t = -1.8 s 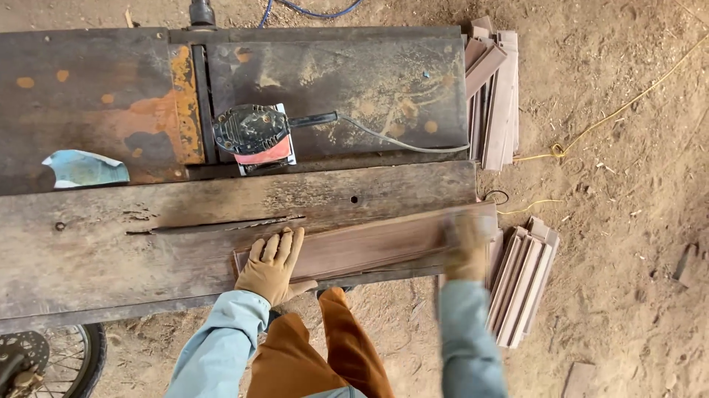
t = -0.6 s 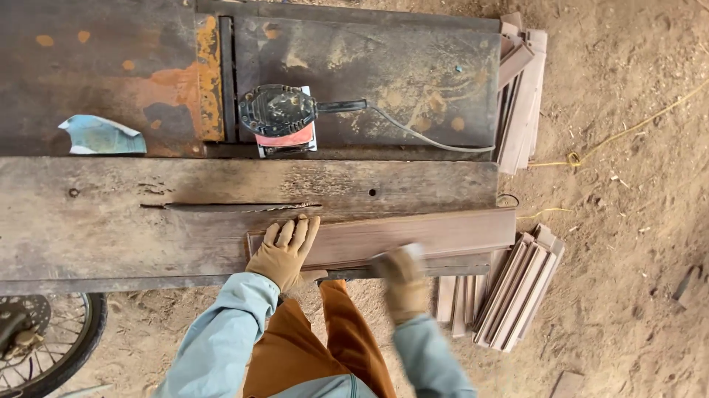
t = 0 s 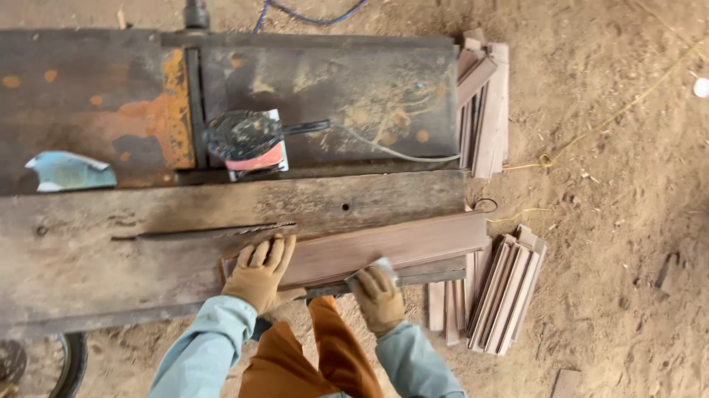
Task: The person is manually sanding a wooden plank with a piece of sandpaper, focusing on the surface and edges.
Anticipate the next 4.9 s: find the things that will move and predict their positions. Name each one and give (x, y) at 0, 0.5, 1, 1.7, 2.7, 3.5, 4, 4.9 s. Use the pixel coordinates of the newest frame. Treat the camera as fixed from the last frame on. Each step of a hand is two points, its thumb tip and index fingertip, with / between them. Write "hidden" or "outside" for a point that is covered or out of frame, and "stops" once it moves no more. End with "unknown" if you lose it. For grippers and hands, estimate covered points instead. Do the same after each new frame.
long reddish-brown wooden plank: (357, 251) (343, 250) (342, 244) (342, 249) (339, 249) (349, 240) (377, 242) (338, 198)
small grey sandpaper piece: (372, 275) (416, 254) (343, 244) (397, 242) (413, 231) (348, 256) (461, 329) (498, 320)
left hand: (304, 291)/(291, 237) (296, 286)/(285, 231) (295, 285)/(284, 230) (294, 285)/(281, 229) (292, 281)/(280, 228) (301, 279)/(290, 225) (379, 264)/(374, 205) (383, 250)/(371, 245)
right hand: (382, 285)/(385, 281) (416, 263)/(420, 248) (365, 269)/(342, 239) (400, 265)/(385, 236) (409, 253)/(390, 225) (346, 274)/(345, 250) (452, 335)/(459, 326) (502, 333)/(504, 325)

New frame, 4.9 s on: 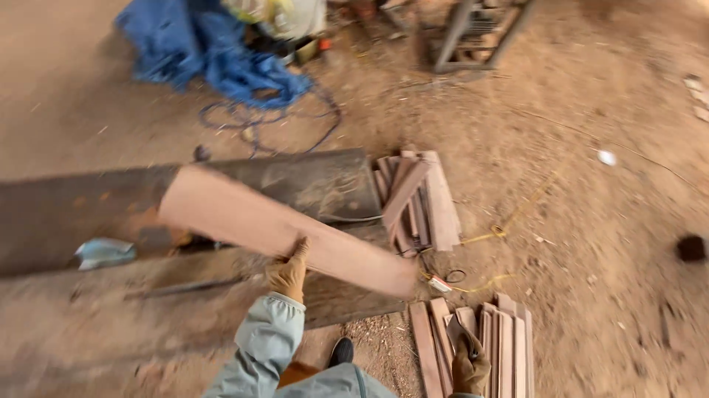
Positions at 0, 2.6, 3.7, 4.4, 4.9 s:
long reddish-brown wooden plank: (288, 233) (322, 272) (315, 250) stops
small grey sandpaper piece: (455, 328) (397, 308) (405, 228) (353, 250) (405, 221)
right hand: (461, 339)/(463, 333) (398, 317)/(401, 310) (383, 241)/(385, 222) (356, 258)/(353, 242) (387, 237)/(388, 217)

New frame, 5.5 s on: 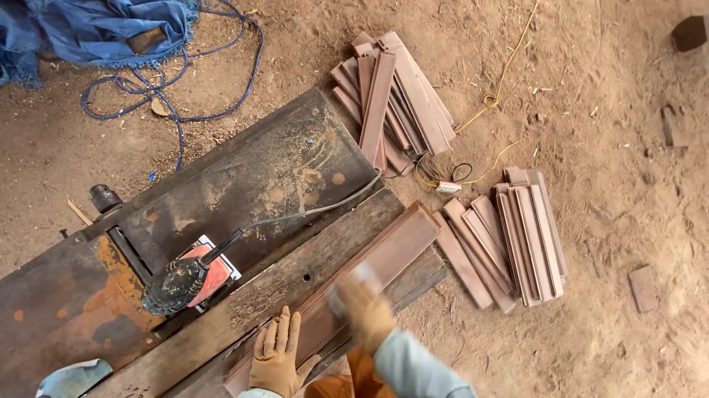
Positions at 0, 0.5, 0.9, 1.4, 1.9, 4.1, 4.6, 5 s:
long reddish-brown wooden plank: (335, 298) (347, 295) (349, 306) (349, 305) (343, 309) (337, 307) stops
small grey sandpaper piece: (353, 287) (348, 285) (364, 276) (365, 295) (375, 279) (399, 260) (424, 234) (419, 233)
right hand: (368, 305)/(350, 274) (359, 306)/(339, 286) (385, 284)/(358, 270) (382, 301)/(363, 282) (406, 289)/(371, 266) (390, 267)/(405, 256) (428, 272)/(408, 241) (424, 273)/(403, 240)

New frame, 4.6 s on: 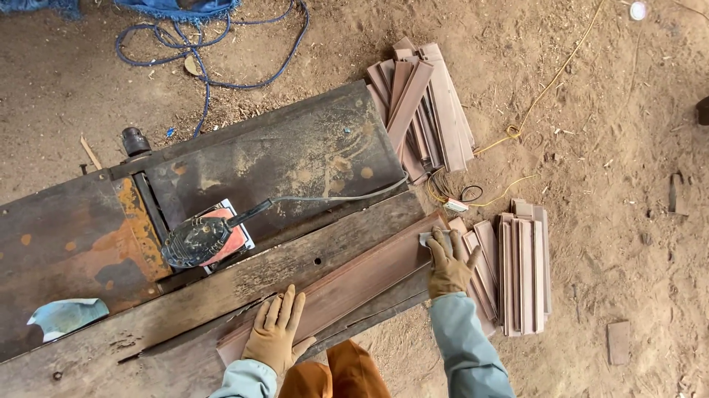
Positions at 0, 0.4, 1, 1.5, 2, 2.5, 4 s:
small grey sandpaper piece: (434, 239) (430, 237) (384, 270) (382, 267) (379, 271) (384, 284) (434, 242)
right hand: (430, 275)/(417, 242) (428, 275)/(413, 239) (402, 290)/(381, 256) (387, 293)/(372, 263) (390, 287)/(364, 271) (398, 302)/(369, 287) (429, 262)/(425, 225)

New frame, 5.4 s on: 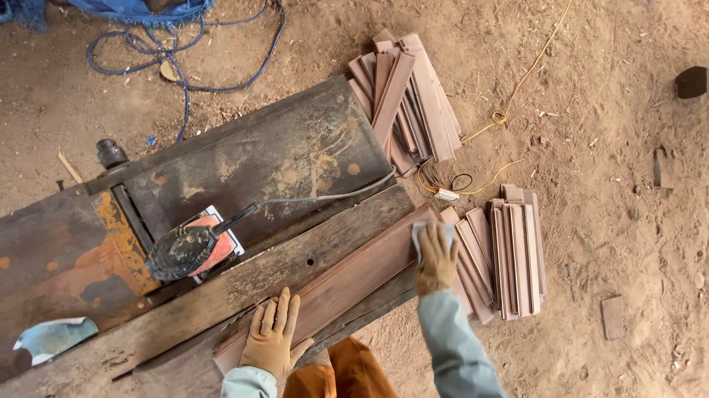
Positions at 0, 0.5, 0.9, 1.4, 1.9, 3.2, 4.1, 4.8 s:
long reddish-brown wooden plank: (329, 289) (336, 295) (340, 314) (347, 319) (347, 328) (338, 330) stops
small grey sandpaper piece: (432, 237) (451, 241) (393, 282) (348, 312) (345, 321) (375, 303) (370, 311) (316, 340)
left hand: (312, 337)/(294, 295) (309, 351)/(290, 308) (303, 367)/(285, 324) outside/(248, 363) outside/(238, 362) outside/(234, 364) stops
right hand: (425, 262)/(415, 228) (433, 254)/(430, 236) (391, 303)/(376, 281) (352, 335)/(334, 314) (360, 356)/(333, 317) (358, 326)/(343, 300) (368, 337)/(344, 313) (343, 358)/(318, 329)

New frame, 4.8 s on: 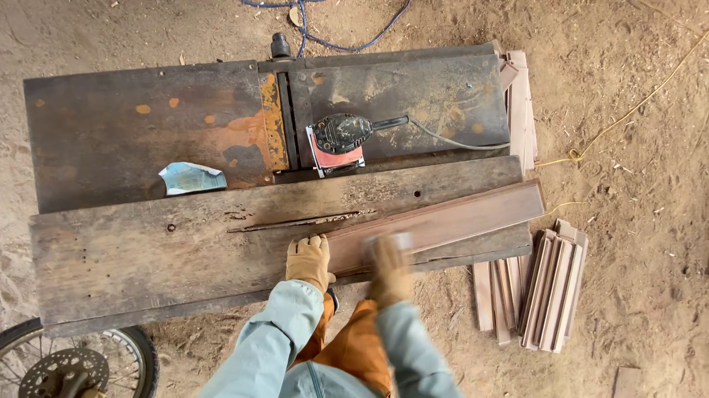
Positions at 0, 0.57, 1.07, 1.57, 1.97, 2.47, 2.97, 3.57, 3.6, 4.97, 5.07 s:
long reddish-brown wooden plank: (421, 229) (421, 226) (416, 230) (411, 221) (414, 221) (405, 224) (421, 240) (409, 239) (410, 240) (414, 239) (413, 234)
small grey sandpaper piece: (388, 245) (391, 251) (354, 249) (408, 235) (502, 201) (519, 184) (512, 213) (430, 240) (422, 243) (416, 229) (446, 212)
left hand: (333, 278)/(322, 232) (334, 276)/(320, 231) (331, 278)/(320, 236) (315, 248)/(308, 234) (317, 243)/(306, 234) (312, 243)/(300, 240) (378, 267)/(347, 228) (409, 264)/(388, 214) stops
right hand: (409, 266)/(392, 236) (416, 264)/(391, 240) (386, 263)/(358, 245) (427, 257)/(407, 233) (483, 225)/(481, 203) (513, 194)/(519, 181) (515, 224)/(502, 212) (451, 256)/(433, 234) (447, 256)/(427, 236) (431, 237)/(423, 222) (446, 225)/(439, 215)

